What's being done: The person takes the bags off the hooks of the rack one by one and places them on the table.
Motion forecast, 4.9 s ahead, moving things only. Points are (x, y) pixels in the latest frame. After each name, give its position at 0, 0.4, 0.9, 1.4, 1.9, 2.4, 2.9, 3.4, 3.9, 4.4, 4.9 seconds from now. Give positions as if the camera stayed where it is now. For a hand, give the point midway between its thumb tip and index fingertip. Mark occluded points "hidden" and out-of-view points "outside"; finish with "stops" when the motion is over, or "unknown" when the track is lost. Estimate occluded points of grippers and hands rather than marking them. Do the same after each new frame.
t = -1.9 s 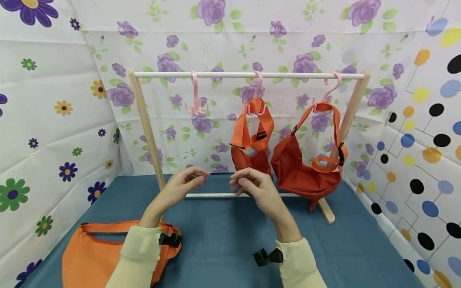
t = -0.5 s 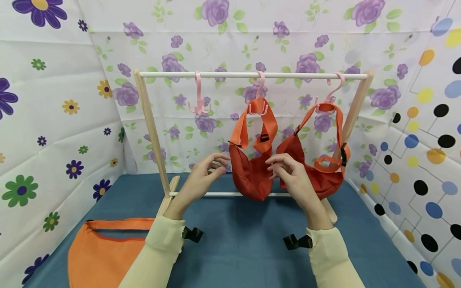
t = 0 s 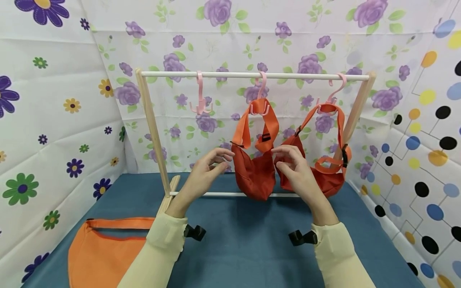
left hand: (228, 158) (228, 151) (231, 144) (232, 123) (239, 110) (243, 96) (251, 85) (260, 75) (265, 73) (264, 77) (264, 78)
right hand: (271, 155) (273, 149) (275, 142) (274, 130) (272, 126) (270, 122) (268, 120) (267, 113) stops

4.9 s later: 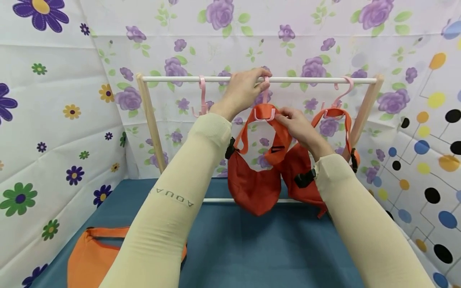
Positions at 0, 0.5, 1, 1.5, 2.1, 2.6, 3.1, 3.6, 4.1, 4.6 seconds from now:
dark orange sling bag: (255, 182) (258, 175) (256, 178) (258, 171) (259, 178) (258, 182) (257, 183) (257, 179) (255, 193) (262, 198)
right hand: (270, 115) (275, 109) (275, 101) (273, 97) (273, 105) (276, 109) (271, 109) (270, 101) (267, 106) (267, 115)

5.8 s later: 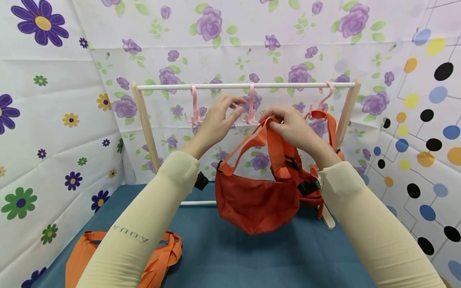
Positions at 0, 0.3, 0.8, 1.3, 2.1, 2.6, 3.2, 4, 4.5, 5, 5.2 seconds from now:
dark orange sling bag: (257, 200) (257, 202) (257, 202) (251, 209) (246, 214) (235, 207) (227, 191) (229, 189) (231, 200) (232, 211) (232, 216)
left hand: (242, 108) (245, 143) (236, 170) (229, 171) (234, 162) (230, 153) (222, 140) (218, 139) (201, 156) (190, 176) (190, 183)
right hand: (260, 122) (260, 123) (263, 124) (268, 126) (271, 149) (260, 169) (258, 185) (255, 190) (267, 188) (272, 192) (274, 195)

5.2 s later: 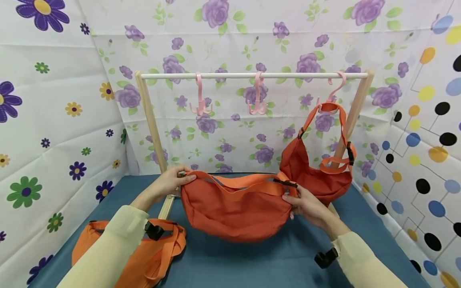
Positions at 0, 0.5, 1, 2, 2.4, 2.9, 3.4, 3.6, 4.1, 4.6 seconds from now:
dark orange sling bag: (237, 210) (239, 223) (238, 239) (236, 247) stops
left hand: (194, 176) (196, 191) (194, 207) (190, 219) (186, 215) (189, 219) (191, 217) (194, 215) (201, 206) (208, 199)
right hand: (279, 189) (280, 198) (278, 210) (277, 219) (276, 219) (272, 221) (277, 220) (279, 218) (281, 211) (283, 201)

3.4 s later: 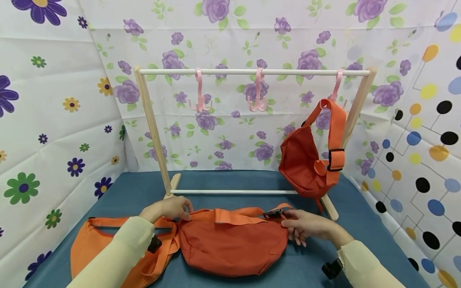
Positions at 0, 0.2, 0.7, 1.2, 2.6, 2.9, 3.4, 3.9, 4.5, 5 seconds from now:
left hand: (191, 215) (193, 212) (200, 203) (208, 196) (263, 191) (268, 188) (286, 178) (298, 168) (297, 157) (300, 148)
right hand: (277, 218) (279, 216) (280, 209) (283, 199) (315, 150) (325, 138) (338, 115) (348, 97) (356, 80) (344, 70)

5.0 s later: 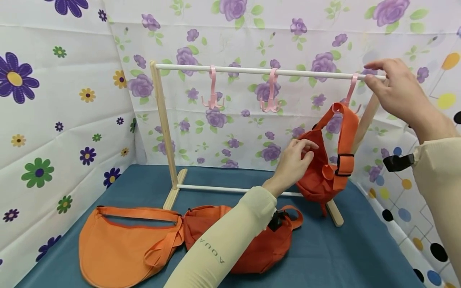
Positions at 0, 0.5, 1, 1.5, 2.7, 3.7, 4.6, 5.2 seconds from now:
dark orange sling bag: (320, 169) (320, 169) (320, 169) (320, 169) (324, 165) (328, 166) (317, 163) (306, 168)
left hand: (310, 150) (318, 145) (321, 133) (326, 127) (340, 131) (341, 117) (318, 98) (307, 102)
right hand: (361, 74) (348, 72) (347, 73) (345, 75) (348, 76) (348, 76) (348, 75) (349, 72)

